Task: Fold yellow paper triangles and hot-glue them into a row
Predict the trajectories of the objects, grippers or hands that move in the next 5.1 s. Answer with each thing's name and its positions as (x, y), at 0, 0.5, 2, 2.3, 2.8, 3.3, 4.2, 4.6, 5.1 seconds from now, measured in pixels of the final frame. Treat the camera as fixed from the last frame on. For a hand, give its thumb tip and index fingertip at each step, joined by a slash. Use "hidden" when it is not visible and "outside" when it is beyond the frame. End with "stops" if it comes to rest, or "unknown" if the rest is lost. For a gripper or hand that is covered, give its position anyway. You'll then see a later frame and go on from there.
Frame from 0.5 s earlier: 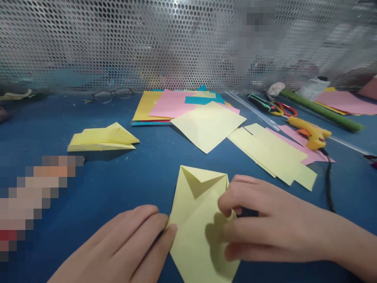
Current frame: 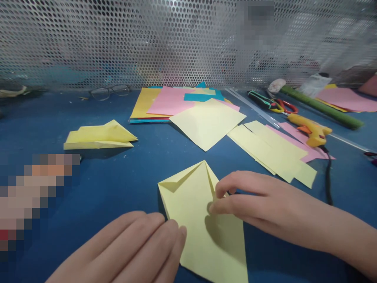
yellow origami paper: (200, 216) (207, 216) (206, 233) (208, 241) (208, 239) (207, 222) (199, 210) stops
right hand: (232, 200)/(212, 211) (233, 275)/(204, 198) (220, 218)/(199, 190) (219, 219)/(212, 220) (227, 217)/(201, 215) (230, 194)/(211, 195) (220, 221)/(234, 217) (209, 210)/(226, 213) (207, 210)/(221, 208)

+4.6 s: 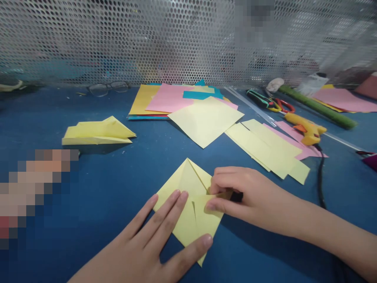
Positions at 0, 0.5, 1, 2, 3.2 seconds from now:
left hand: (166, 240)/(215, 237) (171, 256)/(215, 251) (164, 250)/(221, 257) (174, 257)/(210, 245) (167, 253)/(213, 251)
right hand: (204, 203)/(221, 206) (203, 204)/(217, 202) (204, 205)/(200, 186) (203, 197)/(197, 188) (230, 190)/(208, 188)

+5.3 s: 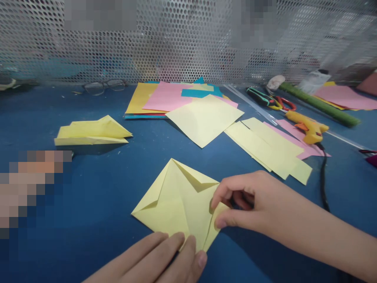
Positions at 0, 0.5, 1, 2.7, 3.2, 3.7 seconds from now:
yellow origami paper: (181, 204) (181, 205) (181, 205) (184, 201) (214, 211) (217, 212)
right hand: (213, 218)/(216, 218) (218, 208)/(221, 211) (222, 205)/(220, 211) (211, 229)/(206, 236) (209, 232)/(195, 241) (218, 203)/(202, 181)

